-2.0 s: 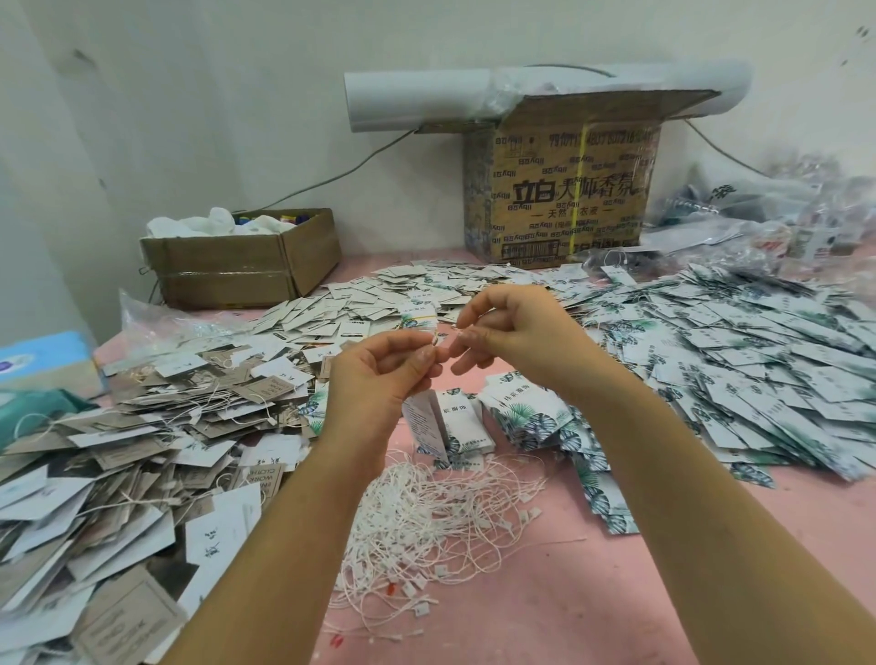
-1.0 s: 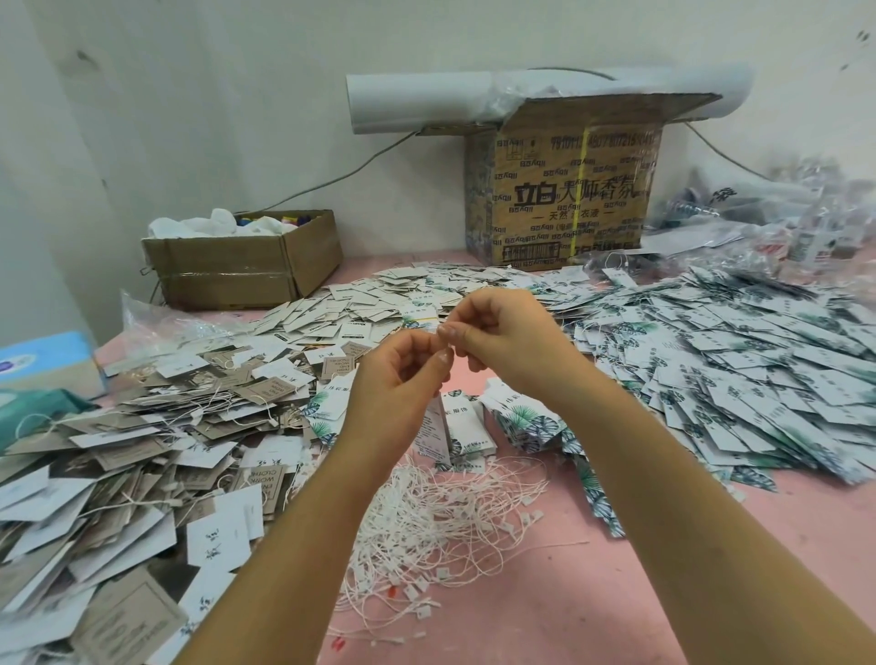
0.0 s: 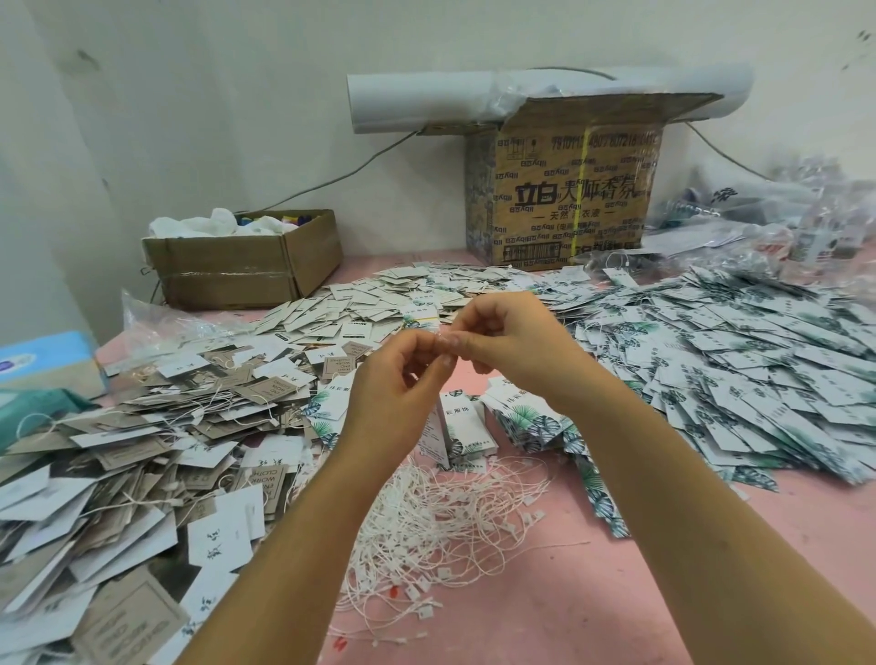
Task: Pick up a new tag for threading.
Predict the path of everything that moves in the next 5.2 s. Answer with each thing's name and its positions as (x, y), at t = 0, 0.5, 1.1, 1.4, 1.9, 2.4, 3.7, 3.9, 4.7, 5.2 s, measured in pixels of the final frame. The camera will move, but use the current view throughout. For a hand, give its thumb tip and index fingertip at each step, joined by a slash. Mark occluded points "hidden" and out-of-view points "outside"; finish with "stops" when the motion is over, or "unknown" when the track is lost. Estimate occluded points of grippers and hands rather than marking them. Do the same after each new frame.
white leaf-print tag with string: (435, 432) (432, 431) (429, 449) (433, 450) (437, 451) (437, 451) (435, 443) (439, 440) (437, 405) (441, 366)
left hand: (451, 355)/(460, 347) (458, 349)/(453, 350) (447, 350)/(450, 356) (449, 348)/(453, 352) (448, 349)/(453, 353) (449, 349)/(456, 355) (447, 349)/(447, 358) (448, 362)/(451, 376) (404, 329)/(371, 351) (432, 321)/(412, 354)
right hand: (435, 342)/(446, 344) (441, 344)/(441, 352) (440, 335)/(445, 348) (443, 338)/(451, 351) (445, 337)/(449, 349) (446, 335)/(452, 349) (449, 353)/(445, 352) (458, 340)/(457, 343) (417, 350)/(394, 361) (431, 349)/(418, 357)

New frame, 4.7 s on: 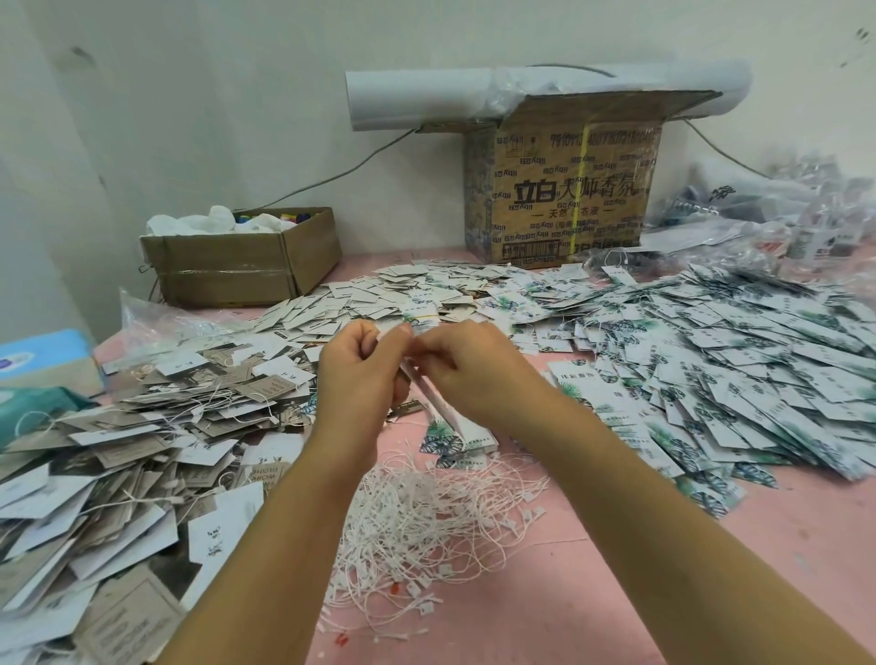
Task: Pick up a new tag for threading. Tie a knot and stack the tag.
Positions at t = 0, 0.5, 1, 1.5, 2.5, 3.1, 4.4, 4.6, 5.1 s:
white leaf-print tag with string: (438, 402) (442, 362) (605, 377) (604, 391) (600, 400) stops
white leaf-print tag: (466, 419) (466, 419) (466, 419) (466, 419) (466, 419) (466, 419) (466, 419) (466, 419) (442, 416)
left hand: (405, 326)/(371, 348) (433, 318)/(412, 350) (460, 449)/(455, 448) (439, 454)/(421, 447) (439, 454)/(439, 458) (457, 373)/(454, 373) (431, 408)/(444, 405) (432, 413)/(445, 408) (426, 413)/(432, 401)
right hand: (418, 347)/(394, 358) (431, 346)/(419, 354) (613, 341)/(606, 334) (611, 354)/(610, 355) (562, 350)/(561, 359) (446, 394)/(453, 413) (459, 446)/(473, 441) (469, 430)/(462, 422) (449, 433)/(455, 420)

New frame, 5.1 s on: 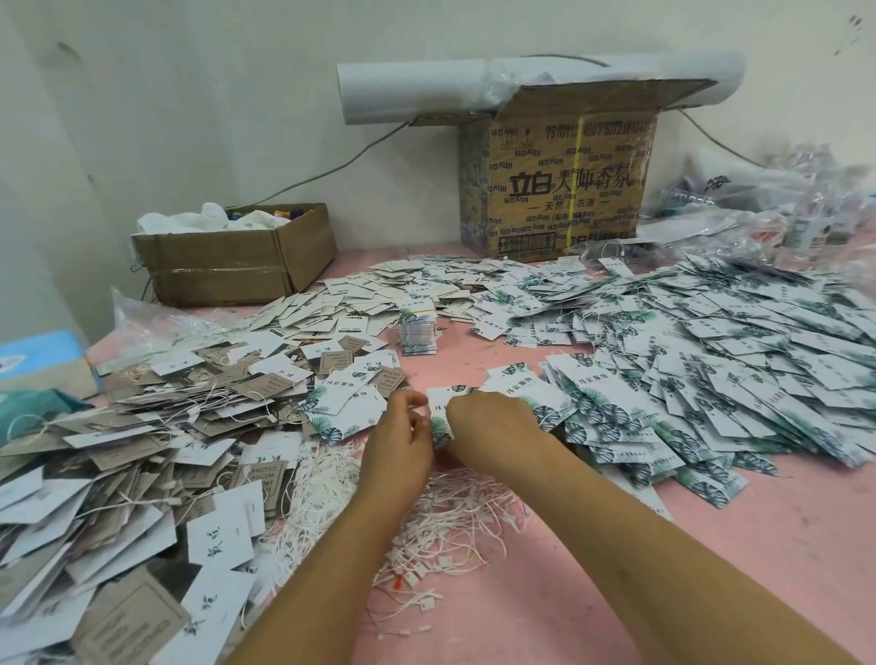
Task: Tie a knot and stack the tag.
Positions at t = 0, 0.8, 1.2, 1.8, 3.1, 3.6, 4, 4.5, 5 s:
white leaf-print tag: (442, 411) (429, 403) (438, 415) (442, 410) (463, 398) (461, 397) (464, 401) (467, 402) (477, 399)
translucent leaf-print tag: (526, 388) (517, 386) (513, 385) (518, 381) (464, 406) (466, 400) hidden hidden hidden
white tag string: hidden hidden hidden hidden (460, 336) (443, 329) (453, 341) (448, 347) (437, 342)
left hand: (425, 409)/(431, 396) (412, 417)/(420, 403) (422, 422)/(415, 398) (425, 416)/(413, 390) (429, 368)/(439, 351) (438, 353)/(440, 340) (438, 355)/(443, 341) (449, 353)/(467, 346) (442, 359)/(442, 351)
right hand: (449, 428)/(454, 415) (411, 418)/(439, 393) (514, 401)/(550, 386) (527, 356)/(545, 369) (462, 336)/(464, 341) (444, 330)/(441, 324) (456, 323)/(450, 332) (445, 332)/(446, 342) (435, 342)/(434, 346)

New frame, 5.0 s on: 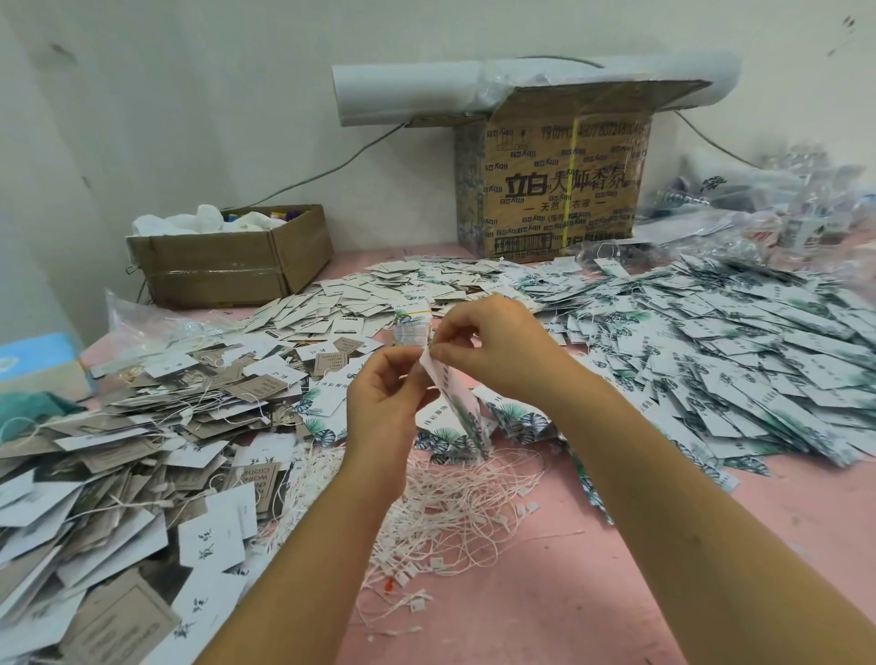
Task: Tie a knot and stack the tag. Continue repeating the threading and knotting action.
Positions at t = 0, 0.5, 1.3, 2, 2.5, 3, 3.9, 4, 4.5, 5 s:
white leaf-print tag: (457, 400) (440, 403) (442, 418) (454, 418) (458, 419) (448, 420) (451, 391) (444, 391) (434, 388) (588, 374)
white tag string: (428, 343) (460, 358) (459, 343) (445, 357) (444, 355) (435, 342) hidden hidden hidden hidden
left hand: (434, 360)/(434, 352) (420, 375)/(425, 363) (420, 360)/(421, 347) (446, 355)/(438, 345) (451, 359)/(442, 347) (449, 346)/(435, 345) (450, 370)/(401, 325) (444, 366)/(394, 326) (432, 353)/(376, 330) (436, 427)/(414, 440)
right hand: (427, 343)/(426, 347) (472, 345)/(477, 360) (491, 328)/(489, 338) (445, 350)/(448, 358) (443, 354)/(447, 358) (436, 340)/(441, 346) (469, 367)/(460, 363) (459, 370)/(446, 366) (442, 375)/(432, 366) (616, 337)/(611, 351)

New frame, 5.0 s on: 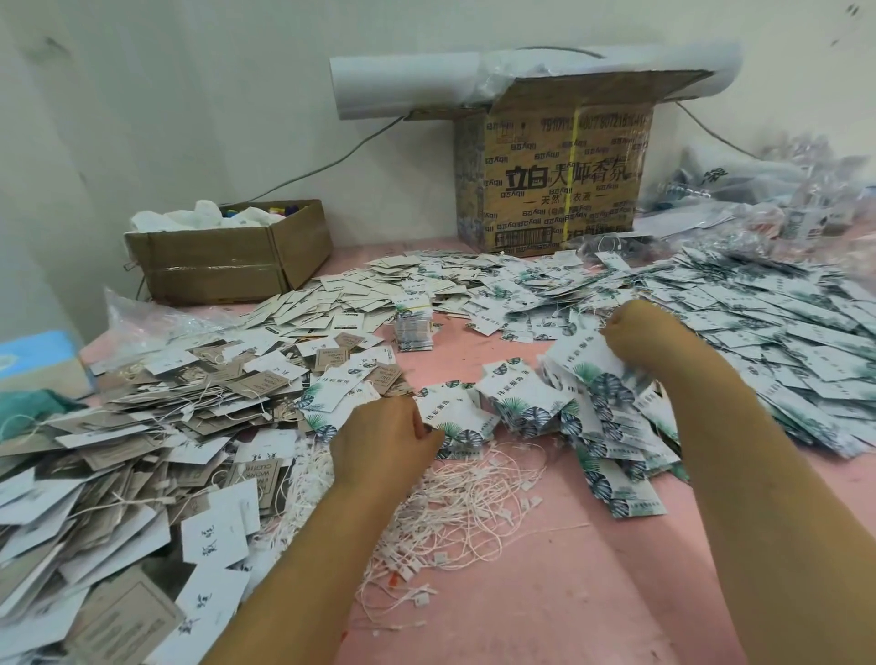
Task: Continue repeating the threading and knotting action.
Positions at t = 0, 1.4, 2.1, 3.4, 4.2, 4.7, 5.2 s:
white leaf-print tag: (591, 367) hidden (572, 388) hidden hidden hidden hidden
leaf-print tag with lettering: (521, 394) (521, 394) (521, 394) (503, 386) (515, 341) (517, 356) (486, 353)
white tag string: hidden (445, 372) (518, 295) hidden hidden hidden hidden
left hand: (439, 422)/(417, 435) (441, 353)/(443, 351) (450, 412)/(456, 427) (428, 411)/(429, 407) (491, 435)/(467, 398) (482, 420)/(469, 406) (454, 389)/(456, 403)
right hand: (620, 330)/(614, 344) (441, 391)/(444, 399) (539, 273)/(524, 294) (501, 402)/(530, 387) (533, 332)/(539, 341) (529, 339)/(541, 345) (487, 330)/(495, 341)

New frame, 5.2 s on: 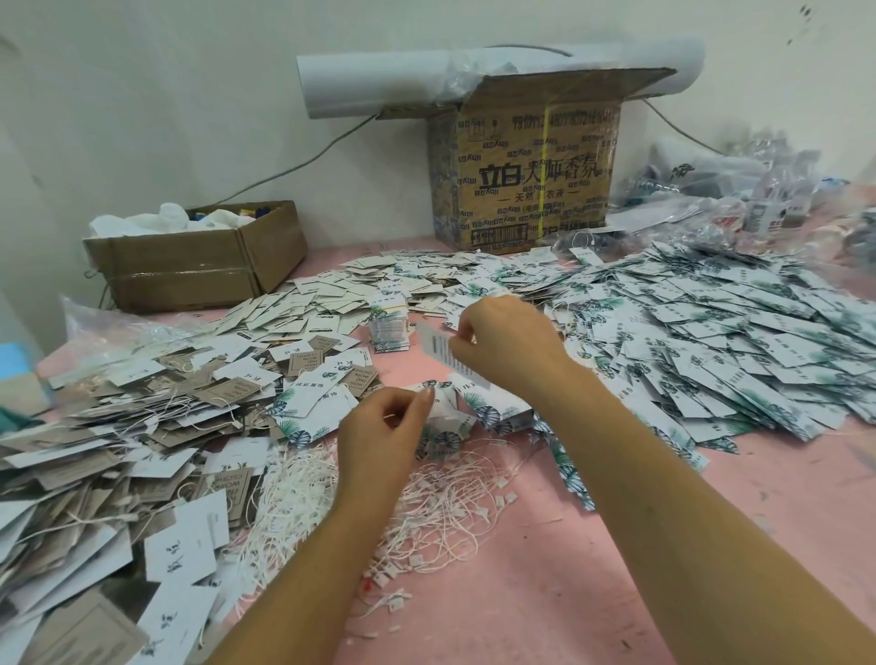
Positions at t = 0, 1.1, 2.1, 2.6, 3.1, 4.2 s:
leaf-print tag with lettering: (450, 352) (418, 355) (402, 391) (418, 392) stops
white tag string: hidden hidden (428, 356) (425, 331) (420, 333) (418, 338)
left hand: (427, 389)/(429, 403) (415, 406)/(401, 350) (389, 374)/(396, 366) (417, 360)/(412, 369) (425, 361)/(421, 337) (427, 348)/(422, 326)
right hand: (459, 329)/(467, 340) (414, 361)/(433, 314) (425, 347)/(433, 356) (425, 327)/(423, 331) (423, 328)/(418, 329) (427, 331)/(419, 342)

